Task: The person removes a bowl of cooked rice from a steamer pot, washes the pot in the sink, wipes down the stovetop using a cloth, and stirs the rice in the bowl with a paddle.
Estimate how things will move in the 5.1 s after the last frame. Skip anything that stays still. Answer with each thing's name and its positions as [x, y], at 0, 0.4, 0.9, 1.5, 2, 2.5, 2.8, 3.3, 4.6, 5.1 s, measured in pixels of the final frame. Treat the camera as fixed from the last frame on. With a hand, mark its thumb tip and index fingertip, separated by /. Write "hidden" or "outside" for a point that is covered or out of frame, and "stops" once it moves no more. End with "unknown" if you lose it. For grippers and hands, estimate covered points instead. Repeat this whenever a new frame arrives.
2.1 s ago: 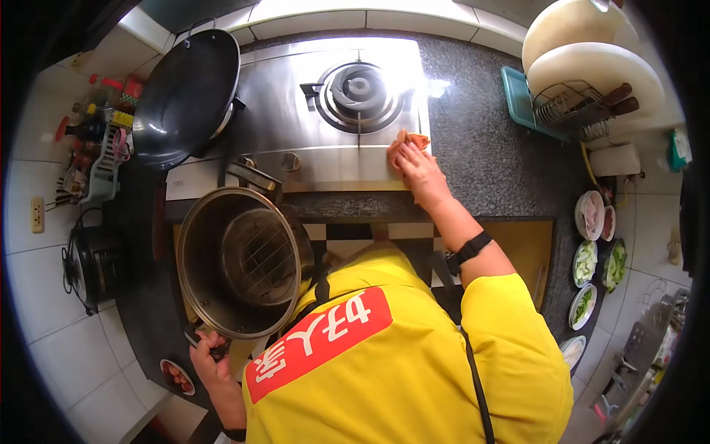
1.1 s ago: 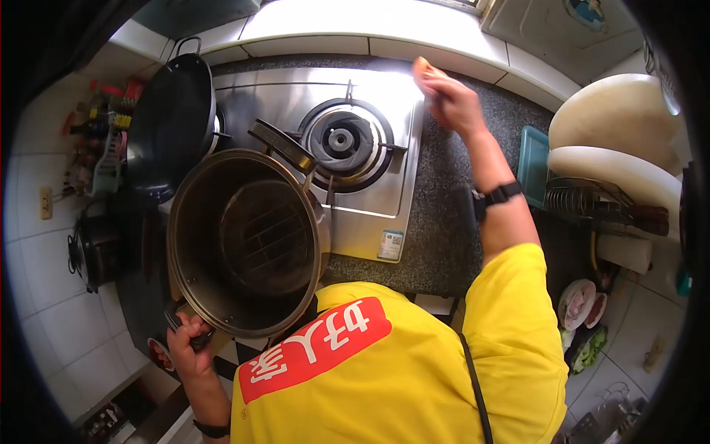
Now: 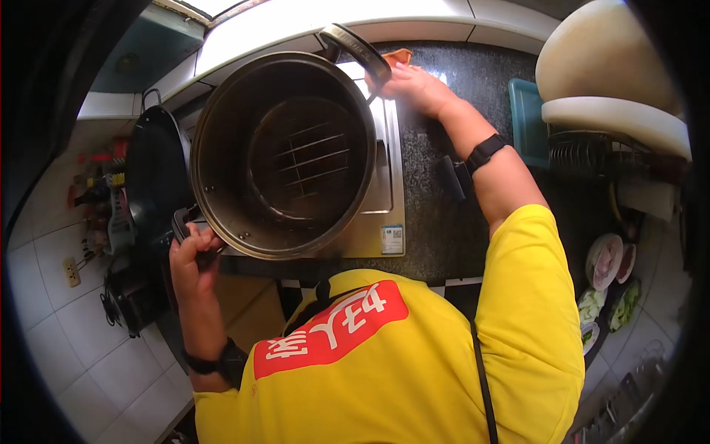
steel steamer pot: [284, 155] [298, 141] [297, 136] [295, 131] [292, 131] [291, 129] [293, 133] [292, 129] [301, 130] [301, 130]
orange cloth: [395, 60] [407, 116] [416, 184] [525, 204] [445, 194] [538, 233] [536, 219] [475, 206] [454, 199] [453, 348]
left hand: [203, 241]/[193, 239] [207, 211]/[198, 207] [196, 187]/[190, 182] [192, 177]/[193, 182] [193, 177]/[189, 182] [192, 176]/[191, 177] [193, 176]/[189, 182] [190, 177]/[189, 181] [170, 188]/[184, 180] [232, 318]/[233, 309]
right hand: [394, 99]/[373, 89] [411, 141]/[395, 130] [426, 214]/[414, 199] [522, 217]/[527, 209] [428, 215]/[424, 207] [553, 235]/[563, 226] [532, 233]/[536, 221] [481, 211]/[480, 205] [463, 218]/[459, 209] [455, 351]/[459, 342]

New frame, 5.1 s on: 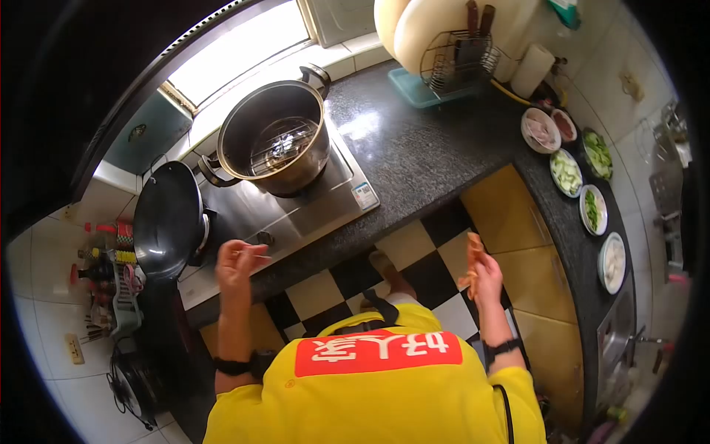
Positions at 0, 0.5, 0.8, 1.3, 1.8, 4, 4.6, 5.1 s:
orange cloth: [474, 261] [536, 391] [551, 419] [605, 394] [642, 358] hidden hidden hidden
left hand: [245, 248]/[246, 244] [466, 327]/[464, 327] [560, 371]/[556, 369] [616, 368]/[612, 366] [652, 359]/[652, 354] unknown
right hand: [477, 263]/[474, 252] [552, 400]/[553, 387] [563, 428]/[568, 417] [618, 407]/[621, 391] [648, 370]/[651, 358] unknown

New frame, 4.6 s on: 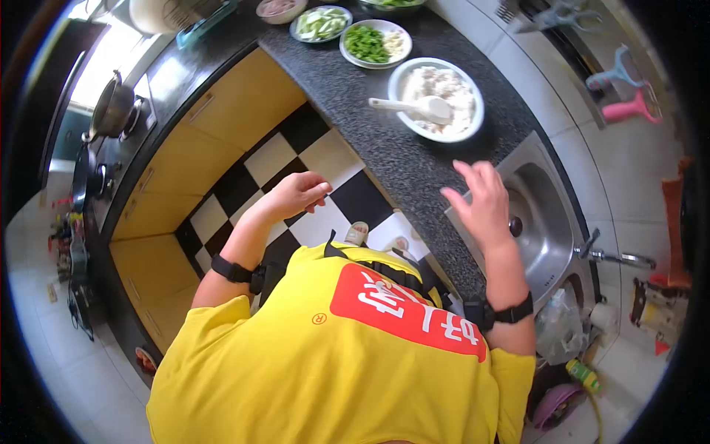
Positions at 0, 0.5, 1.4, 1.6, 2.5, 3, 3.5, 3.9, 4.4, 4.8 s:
pale blue bowl of rice: [436, 100] [436, 100] [436, 102] [434, 104] [425, 113] stops
white rice paddle: [417, 108] [433, 109] [457, 118] [483, 121] [455, 117] [437, 127] [467, 126] [459, 121] [453, 111] [442, 109]
left hand: [329, 186]/[329, 193] [283, 201]/[288, 206] [402, 93]/[392, 88] [398, 100]/[389, 91] [388, 110]/[381, 106] [388, 112]/[384, 111] [386, 109]/[379, 106] [387, 110]/[379, 104] [388, 111]/[386, 119] [389, 110]/[388, 117]
right hand: [448, 194]/[460, 167] [379, 111]/[383, 101] [469, 127]/[469, 126] [487, 133]/[492, 134] [460, 133]/[460, 121] [457, 147]/[452, 128] [470, 139]/[474, 122] [460, 120]/[460, 110] [475, 120]/[468, 105] [462, 122]/[457, 111]

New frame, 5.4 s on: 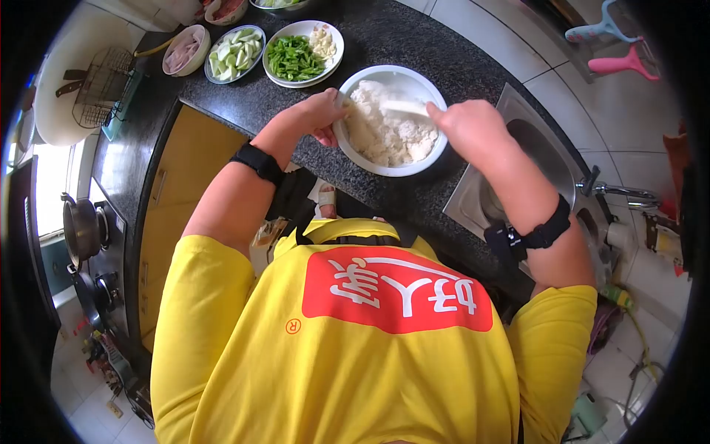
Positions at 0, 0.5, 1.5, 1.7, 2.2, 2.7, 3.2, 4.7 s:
white rice paddle: [405, 108] [413, 107] [418, 96] [411, 100] [411, 100] [398, 111] [405, 122] [423, 134]
left hand: [347, 111]/[341, 104] [346, 111]/[340, 99] [345, 110]/[347, 91] [346, 110]/[348, 90] [342, 109]/[348, 90] [349, 104]/[351, 89] [348, 101]/[342, 88] [348, 101]/[361, 82]
right hand: [450, 119]/[437, 105] [459, 126]/[441, 109] [460, 131]/[446, 103] [447, 130]/[436, 105] [447, 135]/[437, 108] [445, 134]/[423, 111] [449, 143]/[434, 120] [469, 149]/[446, 129]

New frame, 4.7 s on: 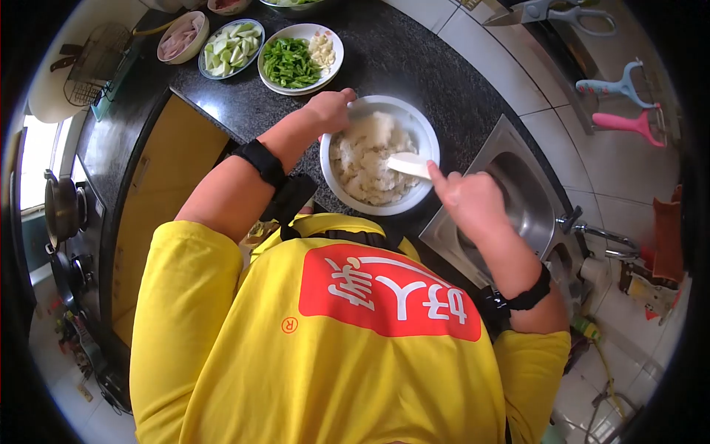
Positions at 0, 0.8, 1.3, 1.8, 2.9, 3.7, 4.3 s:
white rice paddle: [409, 165] [423, 127] [413, 128] [394, 148] [415, 120] [399, 159] [398, 156]
left hand: [339, 118]/[355, 99] [338, 164]/[326, 142] [338, 155]/[331, 129] [335, 150]/[332, 128] [344, 125]/[359, 105] [346, 123]/[361, 105] [347, 153]/[338, 123]
right hand: [454, 186]/[434, 163] [450, 165]/[445, 137] [440, 148]/[432, 128] [445, 173]/[423, 148] [444, 144]/[440, 134] [436, 191]/[423, 163] [445, 183]/[427, 154]

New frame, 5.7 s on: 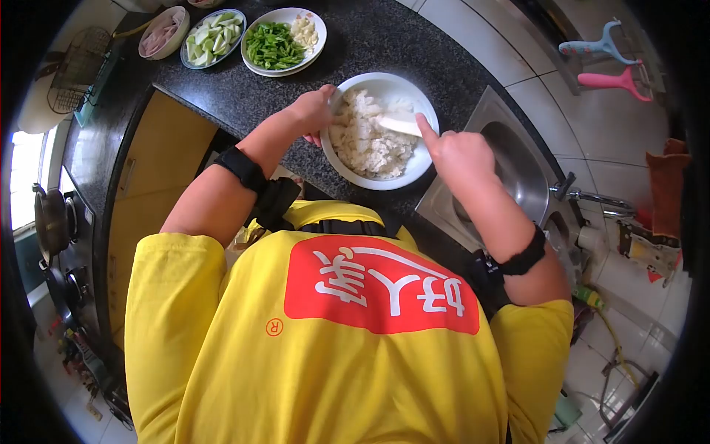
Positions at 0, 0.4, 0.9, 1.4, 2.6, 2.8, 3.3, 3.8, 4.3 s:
white rice paddle: [401, 124] [403, 124] [420, 119] [397, 101] [413, 99] [404, 98] [395, 101] [404, 125] [403, 133]
left hand: [332, 120]/[334, 93] [337, 118]/[336, 91] [340, 107]/[346, 83] [334, 130]/[324, 104] [336, 130]/[319, 98] [333, 130]/[321, 97] [329, 129]/[324, 94] [336, 114]/[341, 83] [341, 108]/[337, 96]
right hand: [445, 150]/[422, 119] [446, 149]/[426, 118] [447, 142]/[443, 120] [416, 117]/[411, 99] [435, 117]/[434, 105] [425, 112]/[425, 110] [434, 120]/[433, 116] [426, 157]/[429, 148] [441, 156]/[439, 150]

